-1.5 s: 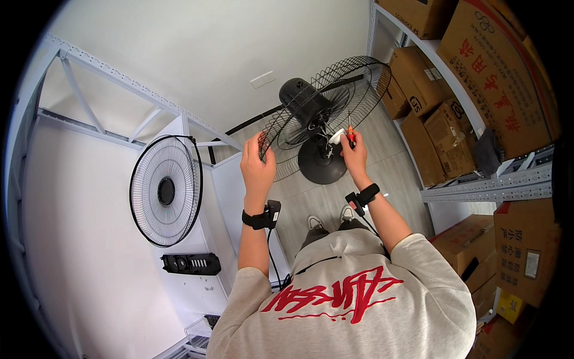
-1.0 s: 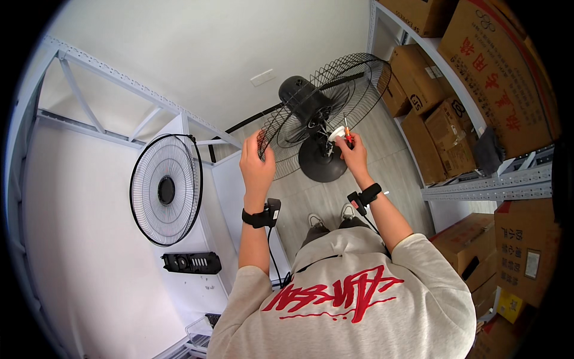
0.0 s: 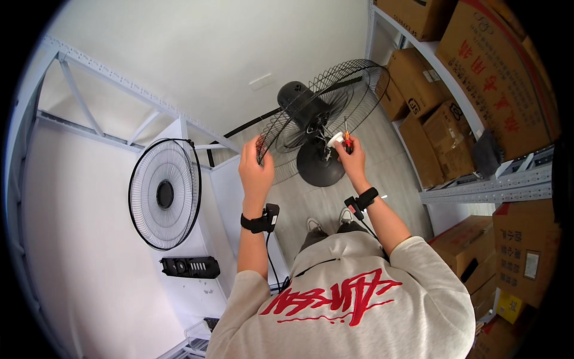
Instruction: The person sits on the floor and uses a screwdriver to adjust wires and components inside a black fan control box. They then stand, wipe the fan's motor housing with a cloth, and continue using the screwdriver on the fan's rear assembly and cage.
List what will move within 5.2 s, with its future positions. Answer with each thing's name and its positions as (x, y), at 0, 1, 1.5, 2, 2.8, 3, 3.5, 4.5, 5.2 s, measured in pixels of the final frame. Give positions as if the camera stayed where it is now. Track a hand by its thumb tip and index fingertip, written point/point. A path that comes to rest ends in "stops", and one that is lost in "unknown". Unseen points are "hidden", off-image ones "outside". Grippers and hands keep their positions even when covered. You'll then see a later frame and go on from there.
red-handled screwdriver: (347, 139) (347, 141) (350, 137) (346, 141) (346, 145) (318, 154) (253, 174) (227, 225) (307, 157)
white round cap: (335, 140) (335, 140) (334, 140) (335, 140) (332, 147) (295, 155) (217, 182) hidden (216, 307)
left hand: (264, 150)/(259, 137) (265, 151)/(259, 137) (265, 152)/(258, 137) (265, 152)/(258, 137) (265, 157)/(244, 137) (262, 163)/(242, 146) (246, 187)/(227, 175) (217, 295)/(198, 298) (303, 146)/(312, 147)
right hand: (335, 144)/(344, 139) (333, 144)/(341, 141) (338, 138)/(344, 138) (335, 142)/(339, 144) (333, 154)/(338, 144) (306, 168)/(309, 149) (252, 191)/(241, 177) (230, 234)/(222, 230) (323, 162)/(318, 154)

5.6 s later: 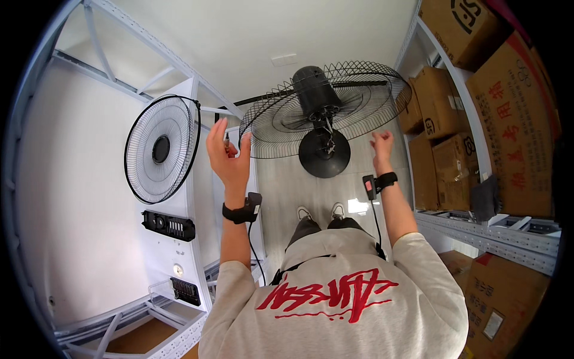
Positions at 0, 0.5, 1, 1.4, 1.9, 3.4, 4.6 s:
red-handled screwdriver: (227, 144) (234, 156) (250, 170) (217, 156) (223, 153) (236, 152) (237, 156)
left hand: (246, 133)/(231, 122) (239, 146)/(233, 133) (252, 170)/(249, 161) (227, 148)/(222, 136) (230, 146)/(227, 134) (243, 141)/(240, 129) (243, 144)/(241, 133)
right hand: (373, 130)/(383, 127) (392, 109)/(392, 110) (396, 82)/(407, 70) (392, 93)/(400, 83) (398, 106)/(404, 107) (330, 110)/(319, 119) (333, 111)/(331, 116)

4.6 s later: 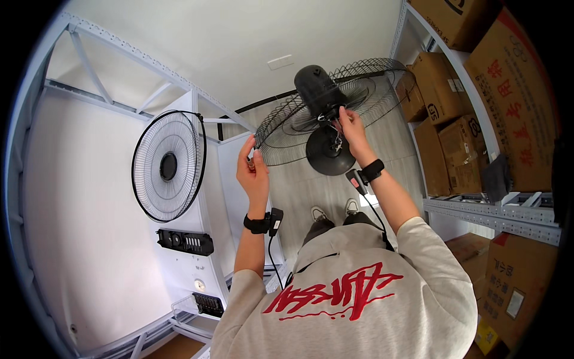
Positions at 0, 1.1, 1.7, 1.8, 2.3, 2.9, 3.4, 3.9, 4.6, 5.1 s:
red-handled screwdriver: (250, 164) (232, 186) (201, 281) (202, 280) (181, 229) (181, 174) (251, 158) (248, 150) (248, 158) (263, 149)
white round cap: (199, 285) (199, 285) (199, 282) (200, 280) (177, 228) (178, 202) (181, 182) stops
black plastic ring nut: (335, 115) hidden hidden hidden hidden hidden (332, 125) (349, 133) (345, 153) hidden
left hand: (256, 151)/(252, 139) (232, 184)/(224, 177) (204, 275)/(197, 284) (205, 275)/(199, 283) (185, 222)/(169, 231) (190, 175)/(174, 174) (273, 153)/(249, 128) (258, 140)/(251, 128) (259, 149)/(250, 134) (267, 149)/(257, 131)
right hand: (340, 108)/(339, 114) (343, 96)/(333, 106) (342, 99)/(342, 110) (342, 100)/(341, 109) (337, 106)/(340, 114) (336, 110)/(338, 118) (333, 115)/(335, 115) (355, 127)/(355, 129) (343, 142)/(342, 143) (283, 205)/(276, 198)

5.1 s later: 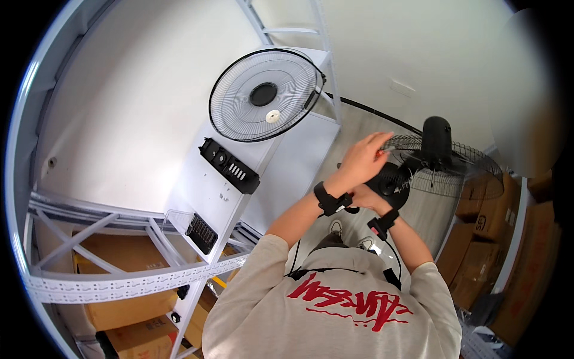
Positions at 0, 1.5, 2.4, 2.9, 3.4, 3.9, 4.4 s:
black wire rear fan grille: (438, 167) (439, 167) (425, 186) (378, 188) (294, 112) (274, 80) (261, 87)
red-handled screwdriver: (384, 151) (367, 141) (344, 155) (288, 166) (198, 185) (219, 139) (216, 136)
left hand: (385, 153)/(391, 134) (383, 151)/(383, 114) (348, 161)/(358, 149) (305, 168)/(308, 147) (211, 176)/(184, 169) (230, 134)/(221, 129) (225, 133)/(218, 132)
right hand: (343, 203)/(340, 193) (414, 206)/(413, 206) (455, 216)/(453, 218) (413, 208)/(407, 207) (354, 172)/(346, 170) (327, 120)/(323, 126) (304, 103)/(313, 120)

